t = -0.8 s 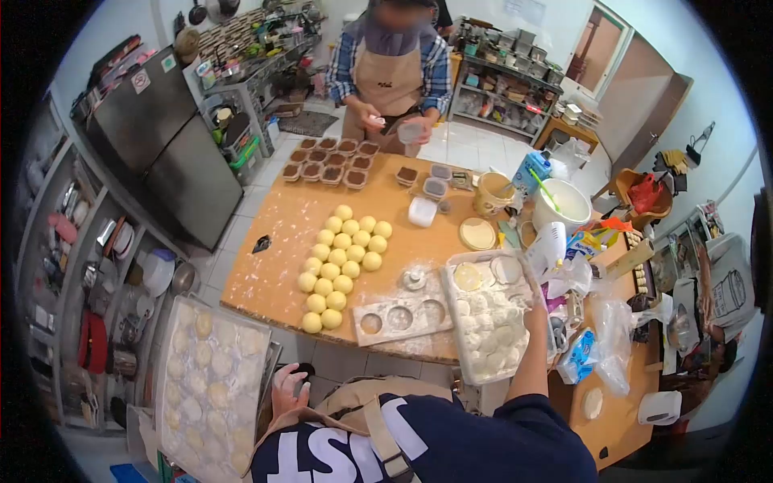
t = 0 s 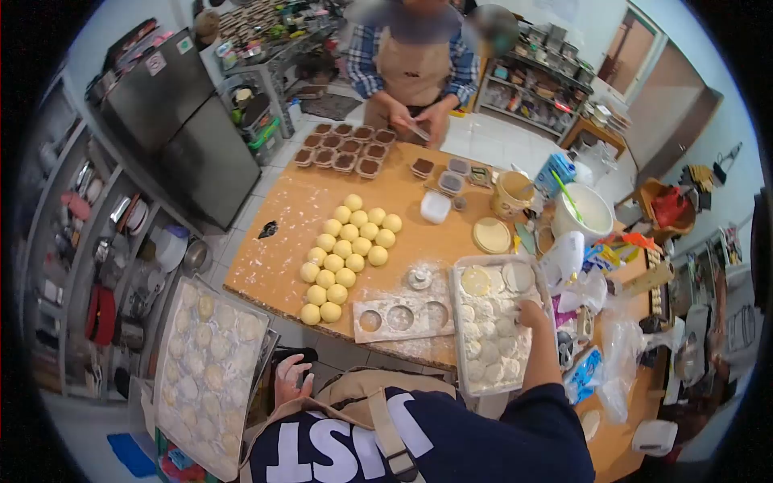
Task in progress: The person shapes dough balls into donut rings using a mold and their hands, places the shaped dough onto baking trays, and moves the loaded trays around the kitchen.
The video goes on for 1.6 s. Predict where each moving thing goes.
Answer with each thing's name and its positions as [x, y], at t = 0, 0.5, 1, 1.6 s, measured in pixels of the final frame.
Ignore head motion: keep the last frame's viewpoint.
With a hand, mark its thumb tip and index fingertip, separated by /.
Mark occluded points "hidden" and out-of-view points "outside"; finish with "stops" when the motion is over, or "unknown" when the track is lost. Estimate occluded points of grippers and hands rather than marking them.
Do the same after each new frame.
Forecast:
white plastic tray of floured dough: [500, 325] [470, 318] stops
left hand: [310, 377]/[307, 367] [299, 386]/[294, 377] [224, 423]/[218, 416] [212, 473]/[204, 467]
right hand: [520, 316]/[515, 311] [552, 308]/[546, 316] [319, 275]/[314, 300] [196, 327]/[204, 335]

